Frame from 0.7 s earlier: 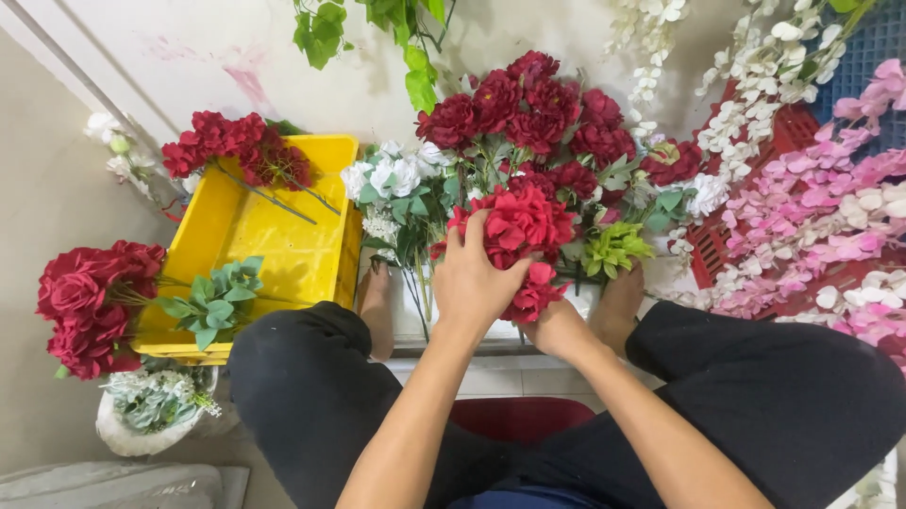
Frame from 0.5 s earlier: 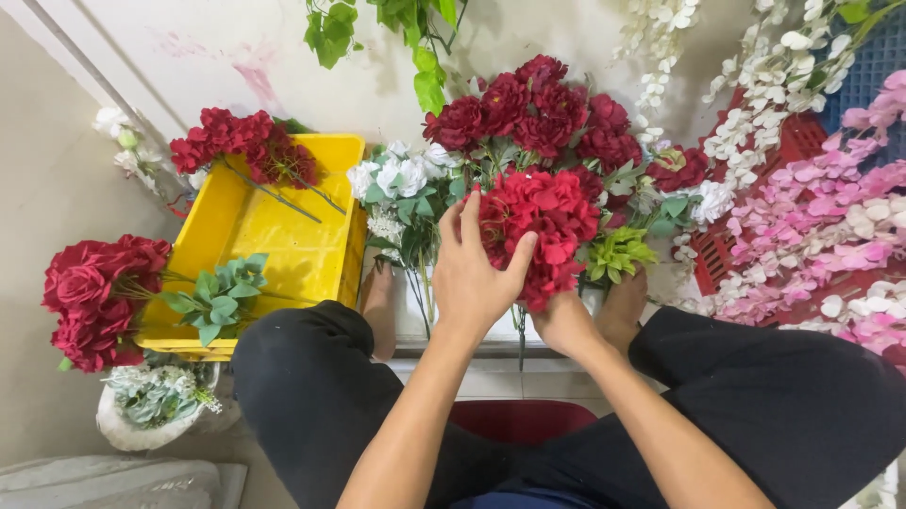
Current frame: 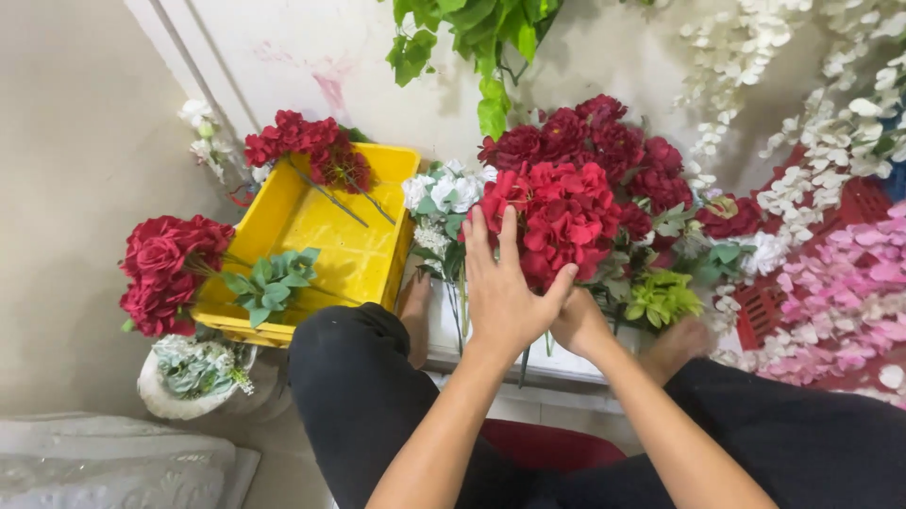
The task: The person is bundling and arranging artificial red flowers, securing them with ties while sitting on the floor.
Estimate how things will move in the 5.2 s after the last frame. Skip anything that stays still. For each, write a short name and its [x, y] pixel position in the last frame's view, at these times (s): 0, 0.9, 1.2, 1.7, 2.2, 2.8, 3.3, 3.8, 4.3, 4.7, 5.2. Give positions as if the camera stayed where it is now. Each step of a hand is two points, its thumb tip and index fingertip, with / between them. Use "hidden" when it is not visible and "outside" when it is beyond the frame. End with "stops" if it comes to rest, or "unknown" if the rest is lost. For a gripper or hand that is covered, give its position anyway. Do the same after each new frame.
red hydrangea bunch: [555, 221] [293, 158] [283, 154] [278, 152] [265, 163] [233, 167] [246, 189] [239, 180] [239, 170] stops
dark red hydrangea stem: [337, 161] [337, 161] [337, 161] [337, 161] [364, 210] [313, 135] [304, 168] [289, 151] [281, 136] stops
left hand: [575, 271]/[508, 209] [326, 253]/[327, 239] [324, 229]/[329, 221] [319, 205]/[320, 196] [310, 200]/[314, 196] [287, 189]/[293, 187] [305, 197]/[311, 204] [304, 198]/[303, 210] [322, 217]/[312, 223] [359, 252]/[341, 249] [395, 276]/[385, 263]
right hand: [545, 308]/[551, 319] [326, 237]/[314, 224] [310, 212]/[318, 205] [327, 203]/[327, 193] [357, 229]/[360, 229] [320, 175]/[324, 170] [322, 202]/[322, 187] [314, 195]/[318, 173] [348, 233]/[344, 204] [361, 255]/[371, 230] [402, 275]/[414, 243]

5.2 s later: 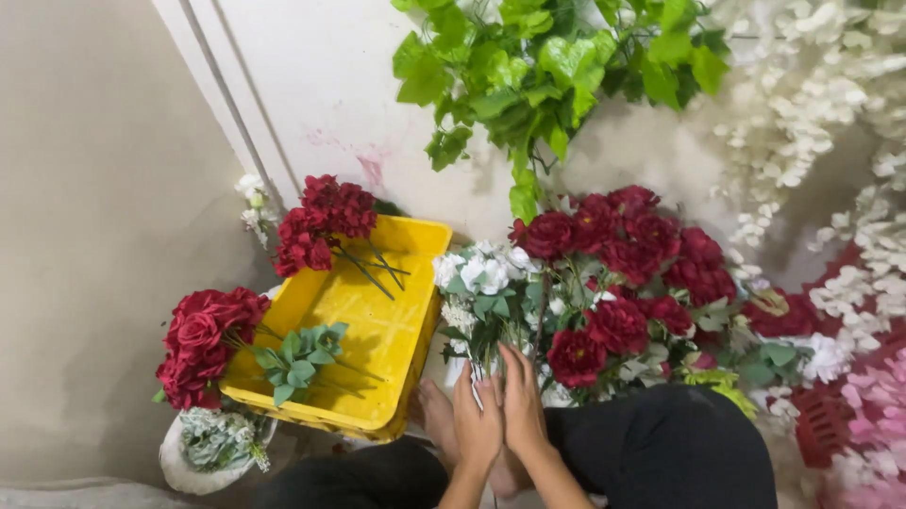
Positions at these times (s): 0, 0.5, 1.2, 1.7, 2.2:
left hand: [483, 385]/[468, 366] [562, 395]/[538, 365] [612, 395]/[594, 362] [633, 370]/[599, 340] [617, 367]/[591, 343]
right hand: [489, 383]/[503, 345] [558, 402]/[573, 357] [603, 401]/[627, 353] [630, 380]/[664, 353] [607, 381]/[625, 374]

